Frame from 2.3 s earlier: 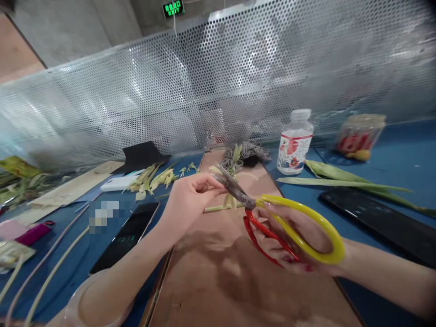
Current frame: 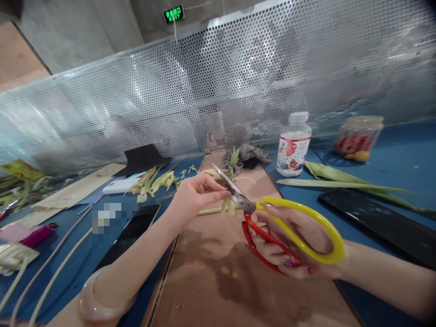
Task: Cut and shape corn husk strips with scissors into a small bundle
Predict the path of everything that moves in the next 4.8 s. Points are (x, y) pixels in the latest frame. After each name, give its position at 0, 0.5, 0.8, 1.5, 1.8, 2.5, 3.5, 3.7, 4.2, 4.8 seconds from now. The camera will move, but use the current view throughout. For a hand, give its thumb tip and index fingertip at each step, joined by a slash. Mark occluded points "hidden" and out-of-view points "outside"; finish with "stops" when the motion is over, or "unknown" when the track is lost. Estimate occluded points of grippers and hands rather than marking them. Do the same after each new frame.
right hand: (257, 208)/(266, 233) (258, 208)/(267, 234) (260, 209)/(268, 235) (257, 212)/(265, 238) (256, 213)/(268, 241) (254, 214)/(261, 243) (254, 217)/(265, 244) (252, 215)/(261, 242) (252, 213)/(267, 248) (254, 212)/(257, 242)

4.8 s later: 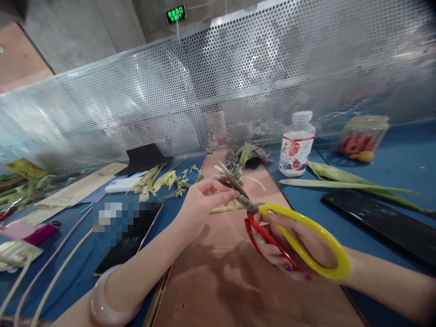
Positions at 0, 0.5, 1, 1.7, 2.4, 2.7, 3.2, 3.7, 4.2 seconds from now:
scissors with yellow and red handles: (267, 222) (267, 224) (269, 222) (268, 222) (266, 224) (265, 228) (271, 226) (253, 241) (252, 260)
small woven corn husk bundle: (231, 180) (230, 177) (227, 175) (225, 178) (218, 181) (215, 180) (215, 179) (218, 181) (228, 188)
left hand: (237, 195)/(229, 197) (239, 193)/(228, 196) (228, 184)/(222, 189) (219, 177)/(221, 179) (211, 174)/(213, 177) (209, 172)/(209, 176) (207, 173)/(208, 176) (210, 175)/(211, 179) (218, 181)/(221, 183)
right hand: (258, 212)/(260, 242) (253, 220)/(256, 243) (263, 210)/(267, 246) (261, 211)/(267, 244) (260, 214)/(267, 248) (260, 219)/(266, 252) (264, 221)/(265, 248) (266, 259)/(254, 239) (265, 285)/(249, 257)

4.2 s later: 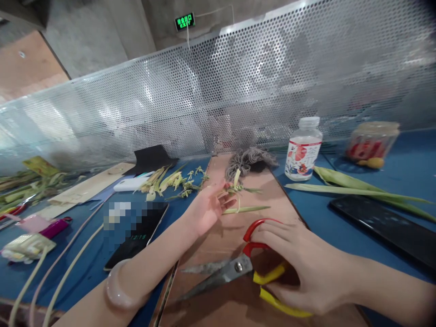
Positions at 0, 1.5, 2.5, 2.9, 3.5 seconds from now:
scissors with yellow and red handles: (258, 262) (284, 191) (285, 197) (282, 194) (306, 179)
small woven corn husk bundle: (234, 190) (265, 215) (270, 231) (270, 228) (249, 212)
left hand: (225, 183)/(228, 185) (258, 209)/(253, 210) (265, 234)/(264, 243) (263, 232)/(263, 234) (247, 212)/(243, 213)
right hand: (271, 287)/(255, 258) (269, 202)/(279, 197) (266, 211)/(273, 205) (266, 211)/(272, 206) (294, 175)/(294, 190)

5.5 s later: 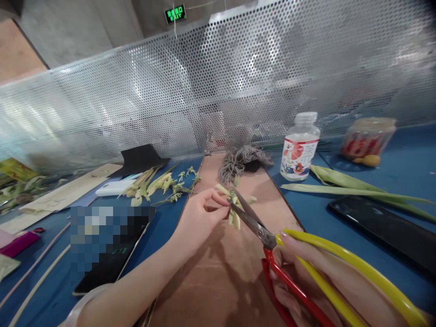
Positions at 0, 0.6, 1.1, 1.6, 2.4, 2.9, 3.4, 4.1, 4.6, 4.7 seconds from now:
scissors with yellow and red handles: (285, 254) (286, 244) (288, 241) (290, 237) (289, 243) (288, 241) (297, 220) (308, 195) (305, 198) (304, 191)
small woven corn husk bundle: (232, 201) (232, 195) (228, 193) (232, 196) (230, 195) (231, 196) (240, 197) (253, 217) (245, 208) (250, 202)
left hand: (232, 207)/(226, 210) (232, 205)/(225, 205) (234, 207)/(227, 206) (241, 216)/(235, 216) (244, 220)/(234, 221) (242, 221)/(234, 221) (241, 222)/(232, 222) (249, 231)/(246, 216) (233, 221)/(239, 219) (239, 218)/(242, 215)
right hand: (272, 234)/(282, 271) (273, 233)/(291, 278) unknown

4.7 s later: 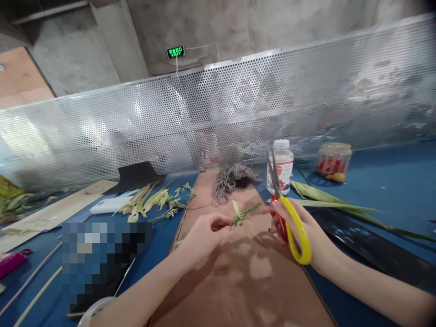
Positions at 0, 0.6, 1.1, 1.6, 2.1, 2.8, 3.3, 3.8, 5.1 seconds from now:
scissors with yellow and red handles: (281, 204) (276, 205) (268, 221) (282, 213) (284, 219) (284, 219) (282, 225) (282, 225) (282, 233)
small woven corn husk bundle: (240, 215) (250, 237) (254, 259) (256, 243) (256, 246) (256, 245) (256, 249) (255, 252) (257, 254)
left hand: (231, 230)/(234, 228) (229, 230)/(239, 234) (240, 233)/(250, 217) (256, 253)/(246, 249) (247, 241)/(246, 248) (252, 246)/(247, 246) unknown
right hand: (270, 203)/(271, 211) (262, 210)/(268, 227) (253, 252)/(250, 244) (258, 240)/(262, 235) (256, 246)/(261, 234) (256, 245)/(258, 228) (257, 255)/(255, 231) (255, 251)/(257, 234) (256, 260)/(255, 235)

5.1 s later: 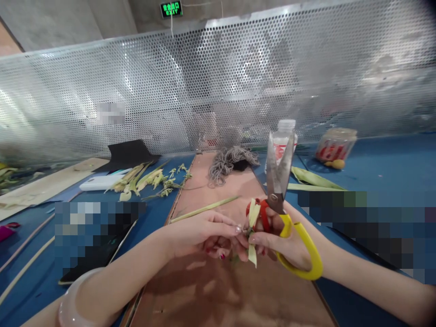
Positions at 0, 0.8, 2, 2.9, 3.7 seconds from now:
left hand: (242, 232)/(246, 249) (249, 243)/(245, 255) (245, 228)/(240, 246) (244, 221)/(239, 228) (244, 223)/(240, 215)
right hand: (250, 238)/(250, 216) (250, 239)/(258, 219) (249, 236)/(256, 215) (249, 229)/(252, 209) unknown

